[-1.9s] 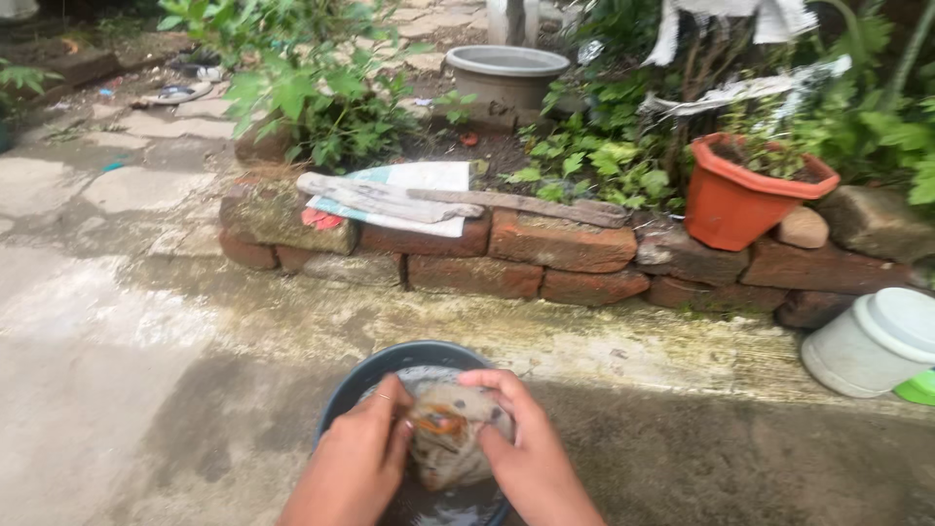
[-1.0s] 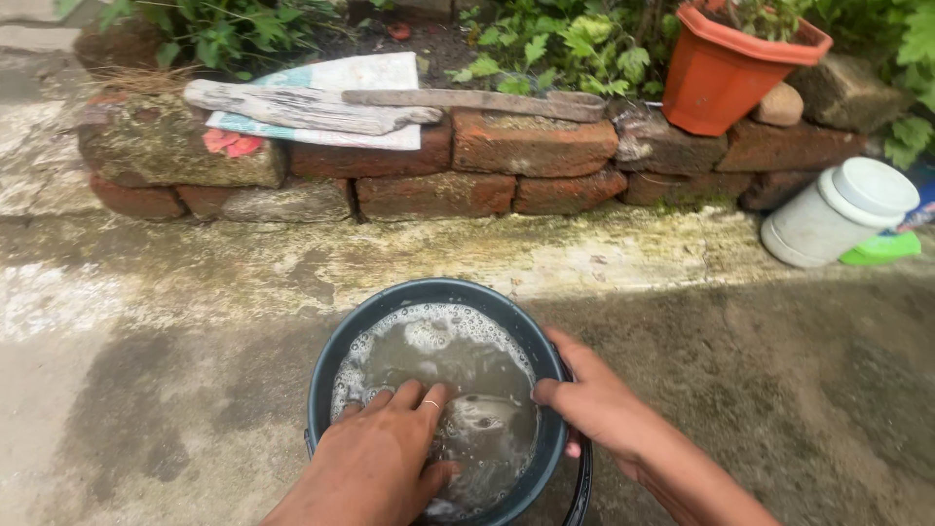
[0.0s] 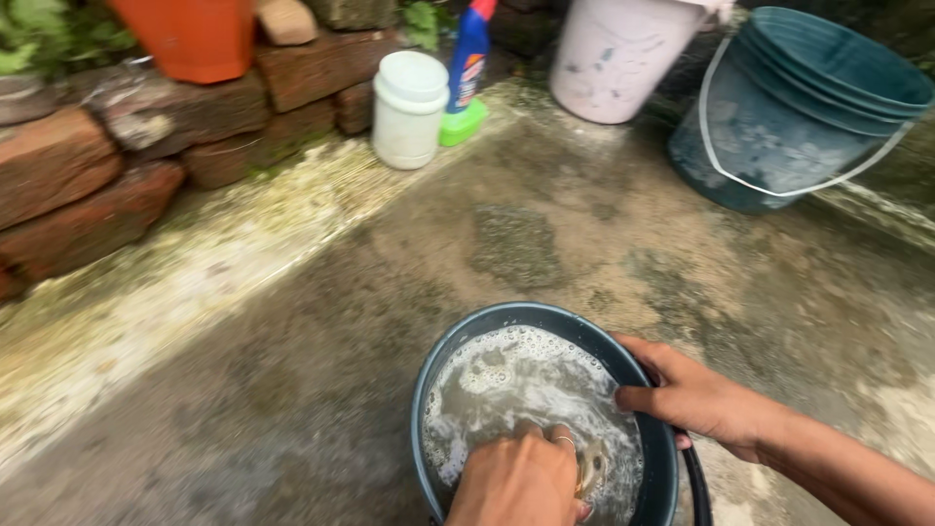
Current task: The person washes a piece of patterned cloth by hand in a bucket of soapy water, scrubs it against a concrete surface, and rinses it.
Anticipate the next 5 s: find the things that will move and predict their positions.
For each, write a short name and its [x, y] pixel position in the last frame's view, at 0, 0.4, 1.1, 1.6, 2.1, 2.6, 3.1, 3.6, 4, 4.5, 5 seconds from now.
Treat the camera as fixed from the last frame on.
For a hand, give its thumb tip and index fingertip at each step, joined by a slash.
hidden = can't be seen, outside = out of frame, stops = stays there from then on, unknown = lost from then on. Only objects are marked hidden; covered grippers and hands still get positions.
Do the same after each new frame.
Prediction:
beige and orange patterned cloth: [584, 470] [612, 467] [655, 380] [585, 406] [518, 410] [593, 413] [595, 418] [571, 392] [601, 361] [576, 375] [533, 399]
small dark blue bucket with black handle: [544, 431] [561, 399] stops
left hand: [580, 512]/[542, 444] [600, 458]/[597, 457] [636, 428]/[594, 394] [575, 471]/[533, 388] [524, 450]/[471, 436] [604, 426]/[554, 395] [625, 330]/[593, 337] [524, 384]/[488, 393] [599, 398]/[512, 330] [571, 301]/[556, 305] [583, 305]/[570, 322]
right hand: [607, 396]/[593, 361] [692, 429]/[655, 345] [682, 335]/[647, 335] [603, 338]/[575, 339] [562, 414]/[537, 396] [606, 406]/[574, 384] [627, 391]/[589, 377] [609, 338]/[582, 308] [645, 294]/[592, 283] [614, 363]/[538, 283] [583, 403]/[569, 377]

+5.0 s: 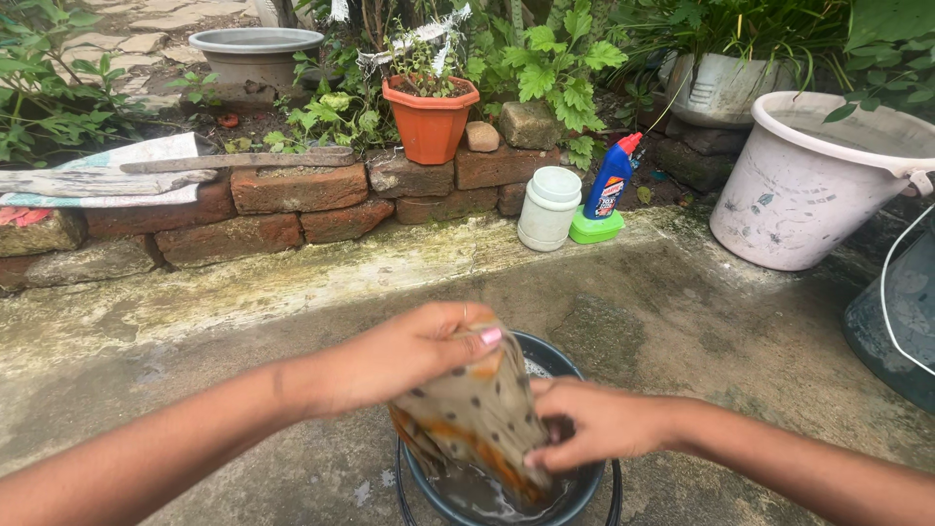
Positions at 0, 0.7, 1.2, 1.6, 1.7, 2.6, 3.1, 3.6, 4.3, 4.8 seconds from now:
beige and orange patterned cloth: [470, 416] [507, 418] [503, 446] [520, 384] [514, 370] [494, 400] [490, 434] [494, 410] [489, 410] [528, 369]
left hand: [497, 338]/[505, 361] [480, 409]/[476, 411] [480, 456]/[479, 446] [495, 316]/[498, 324] [491, 286]/[495, 295] [467, 414]/[476, 408] [466, 416]/[461, 358] [465, 423]/[465, 342] [477, 450]/[491, 371] [526, 440]/[520, 416]
right hand: [531, 466]/[544, 450] [536, 445]/[548, 422] [540, 467]/[526, 452] [516, 364]/[515, 341] [516, 344]/[514, 292] [495, 430]/[493, 405] [506, 450]/[487, 420] [503, 413]/[484, 380] [498, 421]/[486, 410] [562, 307]/[553, 296]

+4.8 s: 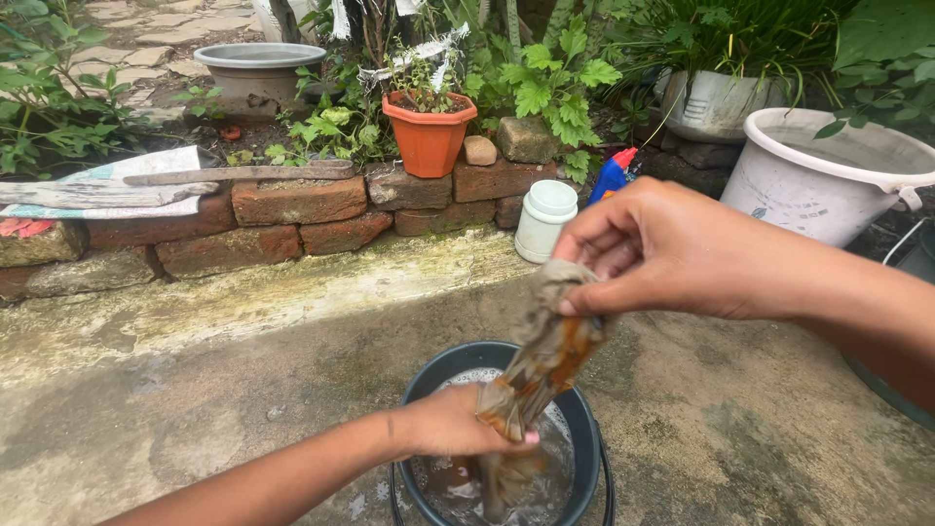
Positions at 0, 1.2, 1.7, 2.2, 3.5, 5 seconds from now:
beige and orange patterned cloth: [533, 377] [486, 411] [490, 430] [491, 433] [488, 394] [483, 431]
left hand: [532, 448]/[525, 425] [477, 436]/[482, 374] [451, 475]/[471, 396] [442, 463]/[468, 396] [483, 403]/[474, 349] [466, 411]/[466, 367]
right hand: [568, 315]/[558, 305] [497, 443]/[487, 404] [518, 459]/[511, 424] [518, 450]/[505, 438] [536, 461]/[512, 388] [499, 451]/[495, 435]

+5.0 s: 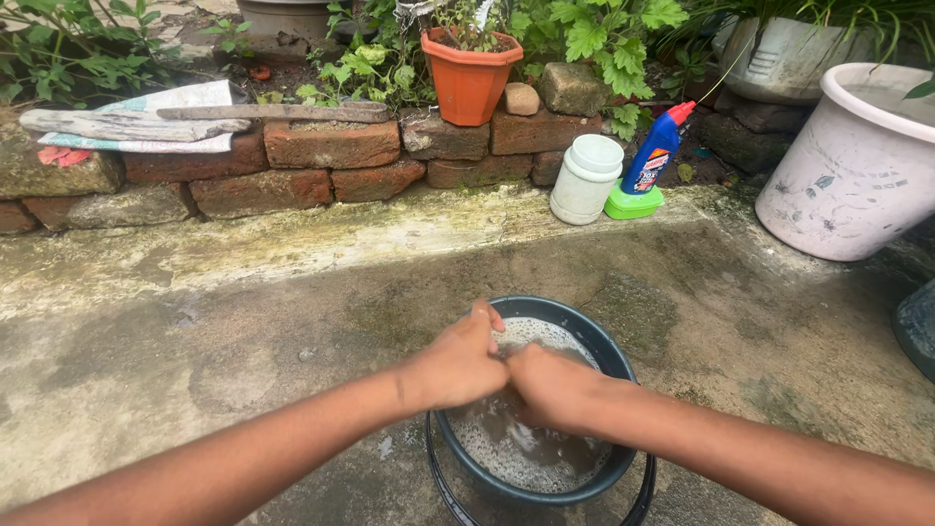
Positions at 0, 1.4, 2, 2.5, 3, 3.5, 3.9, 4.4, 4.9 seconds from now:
beige and orange patterned cloth: [511, 392] [553, 347] [577, 379] [540, 385] [514, 420] [569, 351] [738, 356] outside outside
left hand: [496, 371]/[496, 326] [553, 327]/[554, 283] [521, 389]/[594, 348] [538, 432]/[534, 416] [565, 433]/[550, 432] [546, 372]/[546, 315] [670, 343]/[690, 284] outside outside
right hand: [528, 412]/[523, 397] [522, 389]/[512, 344] [531, 414]/[543, 414] [560, 424]/[568, 390] [548, 380]/[537, 355] [598, 373]/[589, 340] [809, 380]/[791, 370] outside outside

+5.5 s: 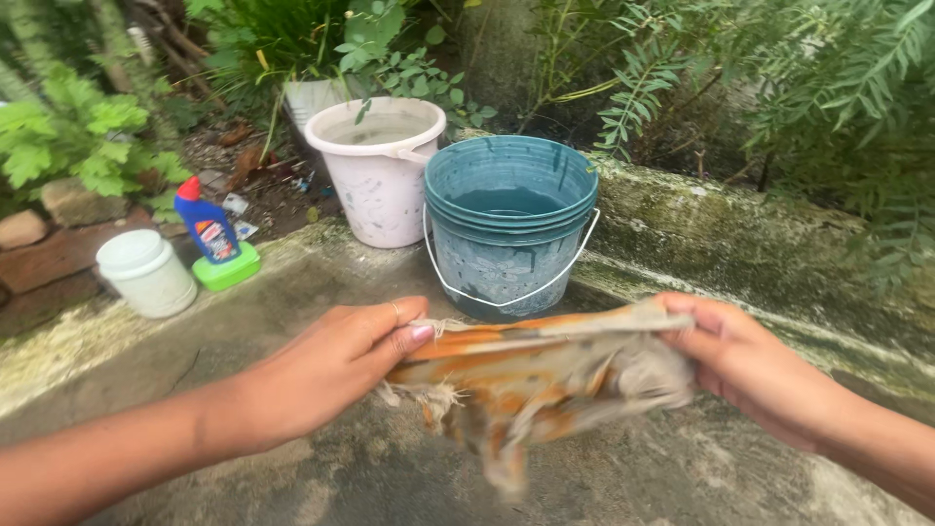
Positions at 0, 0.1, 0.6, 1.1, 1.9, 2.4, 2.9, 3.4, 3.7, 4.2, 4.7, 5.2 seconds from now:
beige and orange patterned cloth: [533, 380] [541, 394] [538, 401] [535, 372] [530, 425] [467, 490] [324, 507] [560, 449] [641, 487] outside [481, 468] [421, 442]
left hand: [424, 326]/[416, 339] [421, 310]/[415, 321] [458, 339]/[459, 346] [392, 295]/[410, 293] [335, 402]/[355, 398] outside/[349, 473] outside/[319, 480] outside/[349, 485] outside/[359, 489] outside/[327, 514] outside/[385, 491] [329, 511]/[347, 438]
right hand: [654, 339]/[626, 342] [638, 346]/[614, 361] [689, 439]/[686, 409] [689, 388]/[676, 392] [649, 412]/[649, 405] [519, 498]/[572, 472] outside/[310, 498] [593, 511]/[593, 479] [608, 487]/[617, 487] outside [510, 473]/[500, 439] [428, 450]/[415, 464]

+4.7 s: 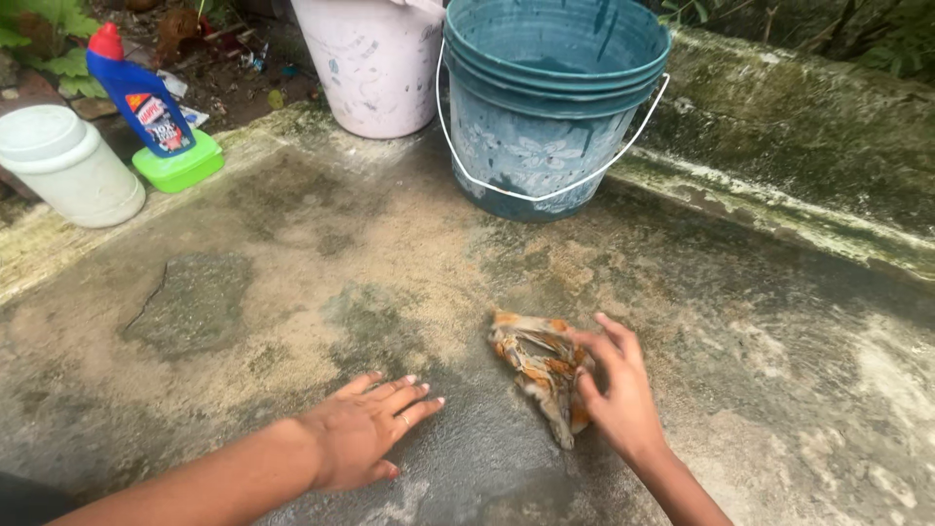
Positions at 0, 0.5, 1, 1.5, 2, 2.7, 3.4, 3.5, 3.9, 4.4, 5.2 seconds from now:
beige and orange patterned cloth: [541, 368] [467, 345] [409, 391] [689, 364] [529, 343] [688, 358] [407, 484] [419, 487] [725, 397] [356, 525] [632, 330]
left hand: [397, 476]/[438, 400] [387, 427]/[391, 347] [403, 424]/[393, 356] [487, 406]/[492, 347] [458, 395]/[453, 344] [440, 403]/[434, 355] [443, 418]/[440, 367] [439, 426]/[438, 374] [444, 416]/[441, 366] [416, 438]/[413, 380] [412, 427]/[404, 379]
right hand: [575, 371]/[559, 337] [478, 353]/[460, 368] [428, 420]/[417, 398] [734, 373]/[760, 365] [520, 381]/[528, 347] [744, 381]/[729, 363] [406, 495]/[394, 479] [446, 492]/[426, 474] [785, 428]/[777, 401] [370, 491]/[354, 489] [629, 365]/[643, 344]

